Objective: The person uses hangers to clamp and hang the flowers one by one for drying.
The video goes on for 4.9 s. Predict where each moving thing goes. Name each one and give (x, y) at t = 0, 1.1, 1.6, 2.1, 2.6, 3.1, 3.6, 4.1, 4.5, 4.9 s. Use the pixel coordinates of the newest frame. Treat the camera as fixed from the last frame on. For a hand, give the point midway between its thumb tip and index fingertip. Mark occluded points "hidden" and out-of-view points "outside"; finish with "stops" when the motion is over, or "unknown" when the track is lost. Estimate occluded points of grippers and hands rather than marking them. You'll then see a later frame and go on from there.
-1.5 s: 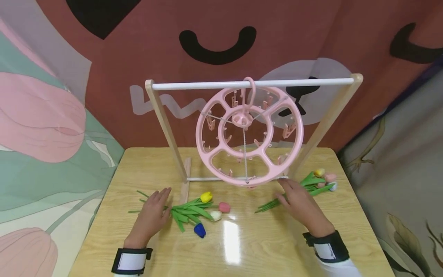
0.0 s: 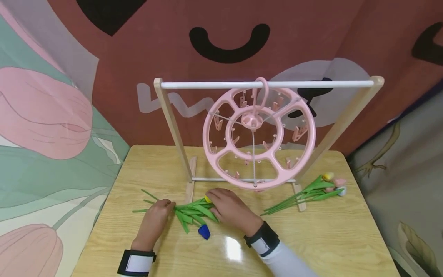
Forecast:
pink tulip: (194, 205) (192, 198) (195, 191) (199, 187) (201, 187) (203, 189) (201, 188) (203, 187) (204, 188) (207, 188)
left hand: (172, 207) (172, 196) (181, 193) (193, 190) (207, 192) (211, 189) (209, 188) (210, 188) (211, 188) (214, 189)
right hand: (210, 202) (208, 202) (214, 200) (216, 199) (216, 197) (217, 197) (233, 183) (233, 177) (233, 178) (229, 179)

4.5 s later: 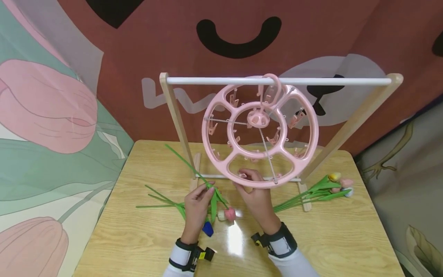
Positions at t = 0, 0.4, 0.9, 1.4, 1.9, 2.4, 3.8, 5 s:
pink tulip: (208, 185) (211, 186) (213, 187) (214, 187) (215, 187) (214, 186) (228, 177) (228, 177)
left hand: (215, 186) (218, 187) (220, 188) (222, 190) (222, 189) (221, 188) (214, 187) (185, 206)
right hand: (238, 177) (234, 177) (232, 179) (228, 177) (225, 177) (229, 181) (276, 199) (229, 205)

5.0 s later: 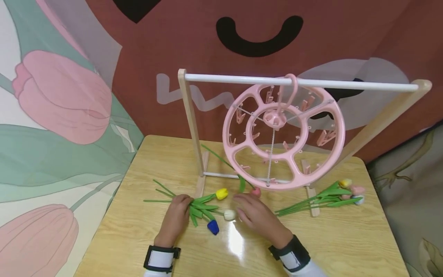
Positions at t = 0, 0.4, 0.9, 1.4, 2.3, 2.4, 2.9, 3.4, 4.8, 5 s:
white tulip: (201, 207) (201, 207) (198, 206) (198, 203) (208, 199) (209, 198) (217, 188) (218, 190) (224, 192) (225, 191)
left hand: (192, 203) (188, 203) (187, 204) (189, 204) (208, 200) (208, 201) (221, 196) (225, 192) (230, 194) (232, 194)
right hand: (237, 205) (224, 206) (212, 209) (211, 208) (229, 206) (230, 205) (234, 202) (234, 203) (272, 188) (270, 189)

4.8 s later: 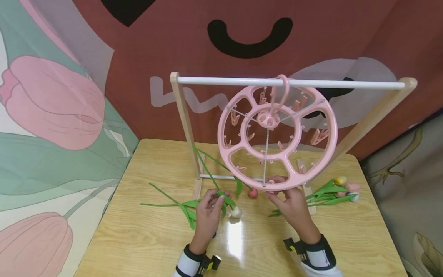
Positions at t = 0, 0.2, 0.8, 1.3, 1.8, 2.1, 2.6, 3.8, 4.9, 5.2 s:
white tulip: (221, 193) (222, 193) (230, 192) (233, 191) (233, 191) (230, 189) (230, 186) (248, 191) stops
left hand: (227, 195) (228, 195) (236, 194) (239, 191) (239, 190) (235, 188) (234, 187) (192, 196) (174, 205) (178, 206)
right hand: (268, 188) (266, 189) (254, 189) (247, 185) (245, 186) (244, 193) (266, 204) (265, 206) (237, 216) (228, 217)

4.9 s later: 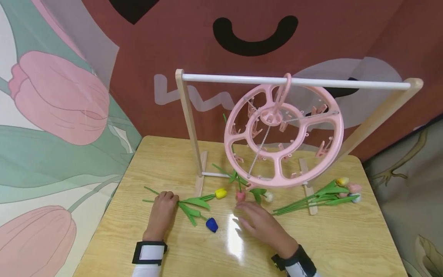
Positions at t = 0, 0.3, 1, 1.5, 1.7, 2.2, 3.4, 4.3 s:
blue tulip: (183, 206) (188, 207) (203, 204) (217, 201) (221, 200) (229, 199) (237, 197) (240, 196)
left hand: (176, 202) (179, 203) (197, 202) (219, 210) (225, 209) (235, 199) (246, 204) (249, 200)
right hand: (238, 214) (229, 214) (225, 214) (241, 213) (244, 212) (245, 213) (300, 178) (275, 195)

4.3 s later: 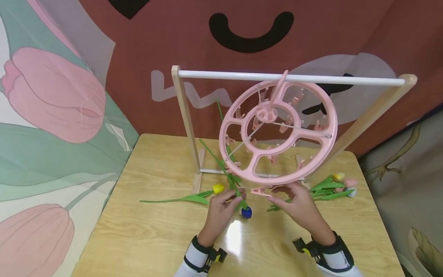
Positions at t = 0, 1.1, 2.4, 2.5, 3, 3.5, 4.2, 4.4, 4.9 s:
blue tulip: (237, 192) (239, 189) (247, 185) stops
yellow tulip: (189, 199) (189, 199) (189, 199) (189, 199) (187, 200) (197, 197) (218, 200) (225, 198) (234, 196)
left hand: (246, 196) (246, 191) (177, 199) (176, 200) (172, 204) (182, 200) (205, 201) (214, 205) (237, 202)
right hand: (271, 191) (254, 185) (268, 196) (263, 199) (239, 204) (224, 204) (238, 209) (244, 208) (249, 211)

